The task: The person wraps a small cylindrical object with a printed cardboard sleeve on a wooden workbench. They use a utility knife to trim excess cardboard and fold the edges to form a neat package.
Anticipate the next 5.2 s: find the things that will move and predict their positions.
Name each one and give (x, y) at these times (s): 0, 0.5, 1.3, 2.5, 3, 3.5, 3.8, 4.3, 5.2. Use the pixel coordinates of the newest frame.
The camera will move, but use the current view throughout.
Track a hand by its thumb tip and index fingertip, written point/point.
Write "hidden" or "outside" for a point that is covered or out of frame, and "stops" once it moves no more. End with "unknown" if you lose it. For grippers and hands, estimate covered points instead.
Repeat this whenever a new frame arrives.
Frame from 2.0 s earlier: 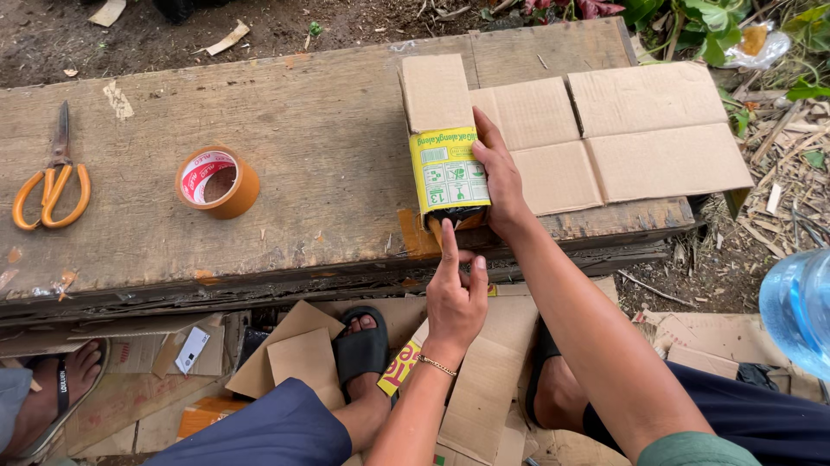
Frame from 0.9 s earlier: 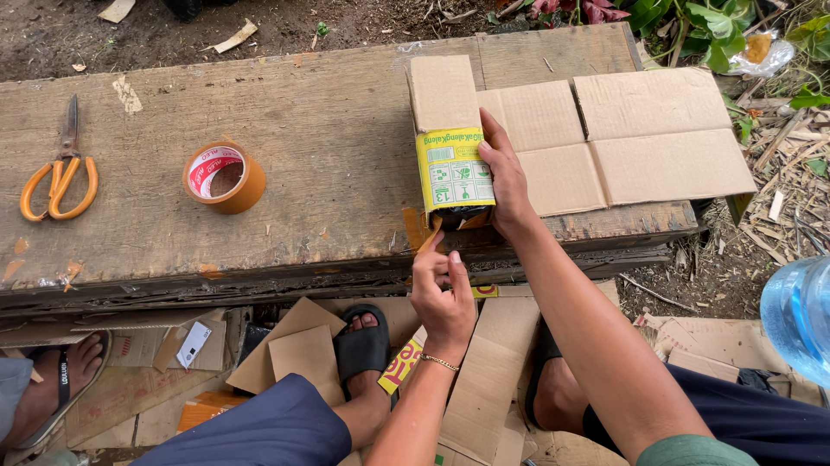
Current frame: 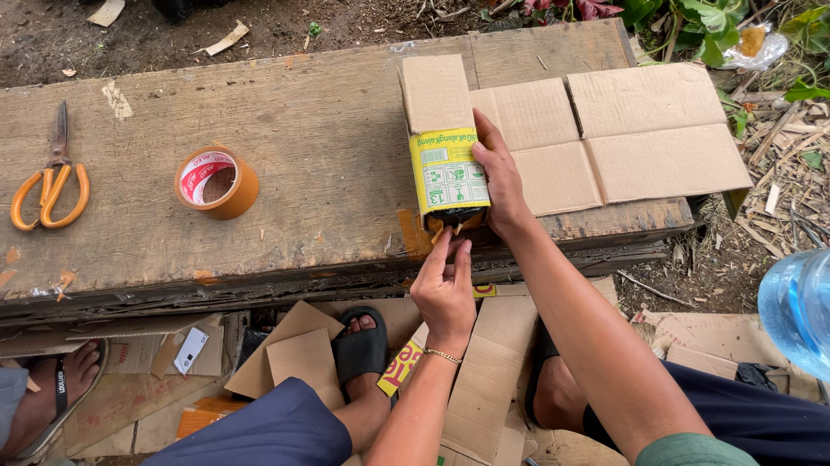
left hand: (466, 246)/(448, 227) (468, 235)/(462, 240) (500, 250)/(488, 265) (477, 243)/(436, 242) (461, 235)/(435, 248) (449, 241)/(436, 251) (448, 241)/(429, 239) (445, 245)/(439, 260) (435, 253)/(432, 269)

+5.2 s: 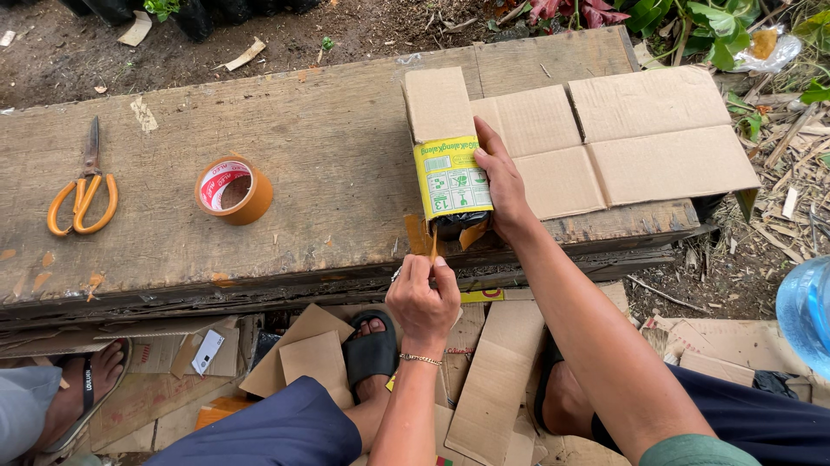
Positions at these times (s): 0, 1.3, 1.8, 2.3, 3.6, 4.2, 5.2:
left hand: (437, 256)/(434, 271) (433, 156)/(421, 124) (416, 158)/(412, 133) (415, 132)/(407, 110) (450, 162)/(413, 109) (442, 154)/(422, 108) (485, 169)/(464, 124)
right hand: (478, 154)/(474, 120) (480, 157)/(471, 125) (475, 164)/(472, 133) (477, 164)/(471, 133) (468, 187)/(476, 125) (469, 186)/(474, 125) (506, 148)/(476, 127)

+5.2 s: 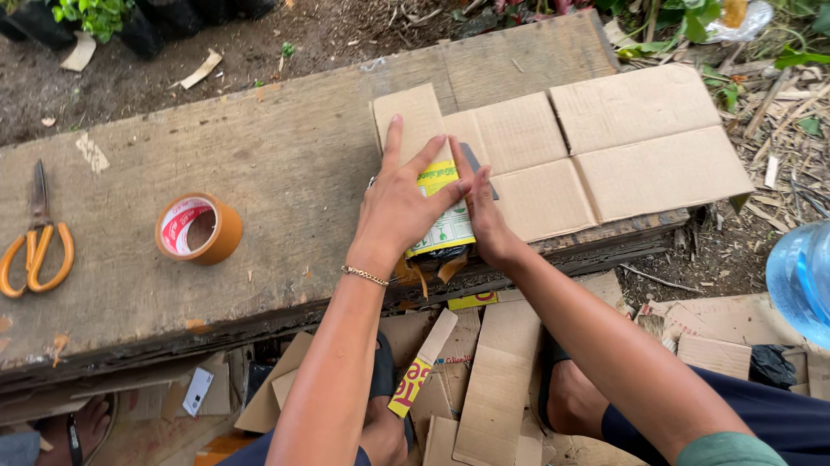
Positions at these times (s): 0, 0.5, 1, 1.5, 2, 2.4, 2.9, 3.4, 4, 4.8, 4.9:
dark utility knife blade: (476, 167) (476, 167) (476, 167) (476, 167) (476, 173) (549, 142) (611, 147) stops
left hand: (467, 189)/(440, 138) (470, 189)/(440, 137) (468, 193)/(441, 141) (467, 191)/(438, 140) (468, 190)/(440, 137) (464, 191)/(438, 138) (463, 190)/(434, 135) (465, 187)/(434, 137) (436, 171)/(436, 139) (446, 177)/(455, 155) (445, 178)/(456, 155)
right hand: (487, 165)/(452, 137) (502, 190)/(453, 189) (464, 75)/(435, 117) (469, 116)/(476, 120) (471, 192)/(483, 182) (482, 163)/(478, 153) (460, 186)/(467, 165) (455, 173)/(443, 176) (442, 194)/(448, 170) (452, 183)/(453, 158) (450, 173)/(451, 143)

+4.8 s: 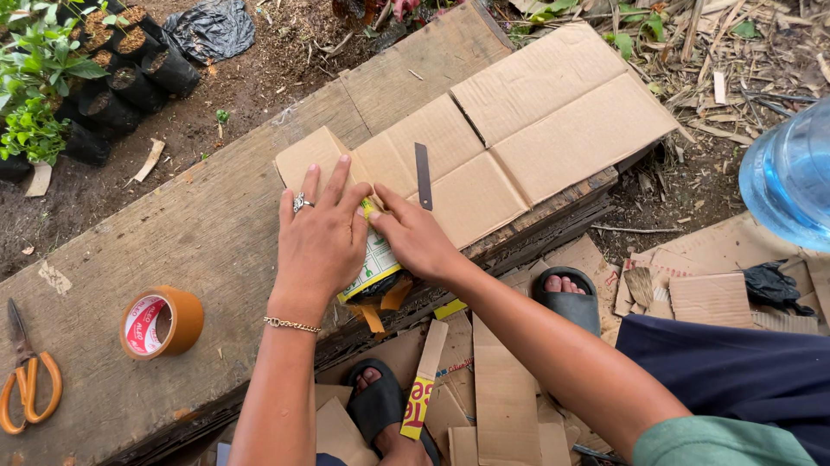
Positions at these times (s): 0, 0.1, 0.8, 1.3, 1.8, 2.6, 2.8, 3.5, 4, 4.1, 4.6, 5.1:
left hand: (360, 213)/(365, 188) (359, 214)/(365, 187) (356, 207)/(360, 180) (358, 209)/(363, 182) (356, 210)/(360, 181) (360, 212)/(357, 184) (364, 213)/(361, 185) (357, 213)/(361, 186) (343, 214)/(361, 183) (343, 214)/(360, 183) (347, 215)/(363, 188) (342, 184)/(260, 153)
right hand: (374, 214)/(375, 186) (371, 204)/(369, 172) (373, 199)/(368, 155) (353, 113)/(351, 134) (366, 128)/(372, 130) (359, 160)/(360, 168) (380, 158)/(370, 157) (367, 197)/(361, 200) (373, 250)/(386, 212) (384, 231)/(382, 209) (384, 239)/(381, 216) (386, 235)/(385, 215)

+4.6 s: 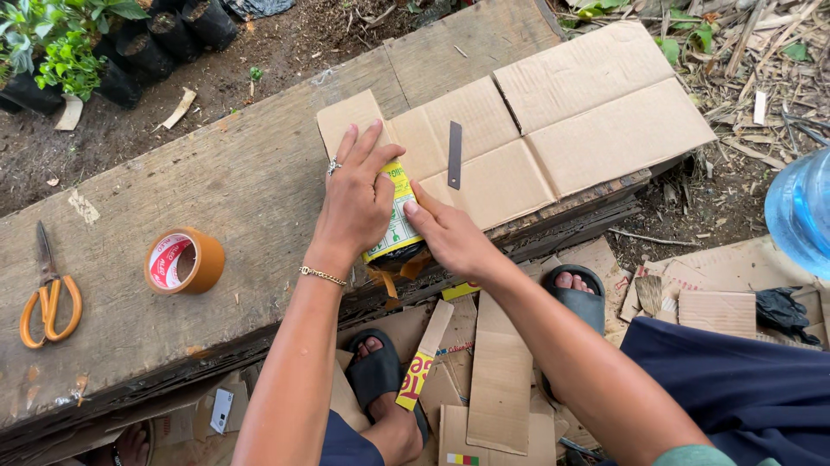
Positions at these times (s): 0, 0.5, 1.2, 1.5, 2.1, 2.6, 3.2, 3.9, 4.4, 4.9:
dark utility knife blade: (455, 155) (455, 155) (455, 155) (455, 155) (455, 155) (430, 143) (405, 127) (397, 130) (404, 139) (420, 197)
left hand: (380, 176)/(399, 151) (378, 144)/(304, 102) (396, 156)/(313, 103) (397, 148)/(315, 107) (397, 150)/(317, 112) (401, 151)/(318, 114) (405, 144)/(319, 113) (401, 145)/(318, 117) (399, 152)/(320, 116) (393, 153)/(314, 119)
right hand: (412, 205)/(410, 183) (415, 201)/(415, 184) (413, 203)/(412, 184) (414, 198)/(411, 177) (462, 155)/(478, 163) (429, 159)/(443, 147) (405, 148)/(405, 137) (400, 155)/(399, 137) (406, 154)/(403, 153) (424, 213)/(412, 205)

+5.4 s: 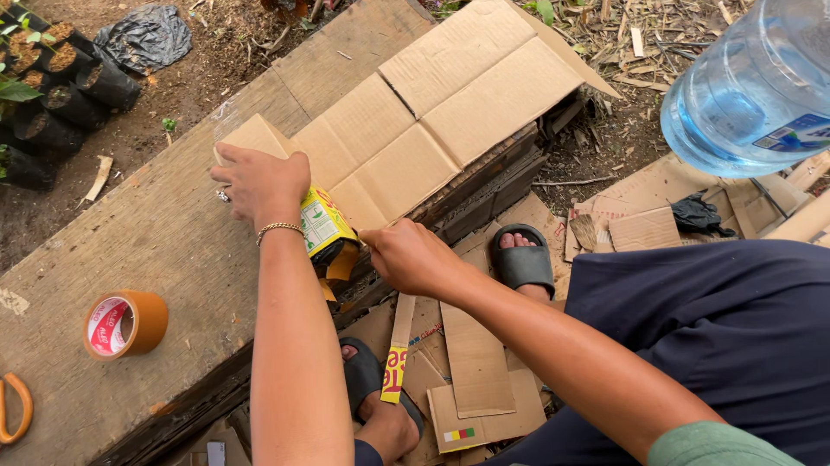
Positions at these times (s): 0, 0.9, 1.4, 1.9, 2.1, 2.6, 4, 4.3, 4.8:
dark utility knife blade: (359, 237) (369, 138) (315, 140) (328, 110) (334, 105) (334, 118) (305, 148) (325, 179) (387, 128)
right hand: (379, 254)/(364, 244) (382, 156)/(377, 134) (321, 147)/(316, 137) (334, 134)/(328, 108) (323, 138)/(317, 117) (356, 146)/(354, 143) (314, 159)/(314, 155) (341, 183)/(336, 182) (333, 176)/(330, 162)

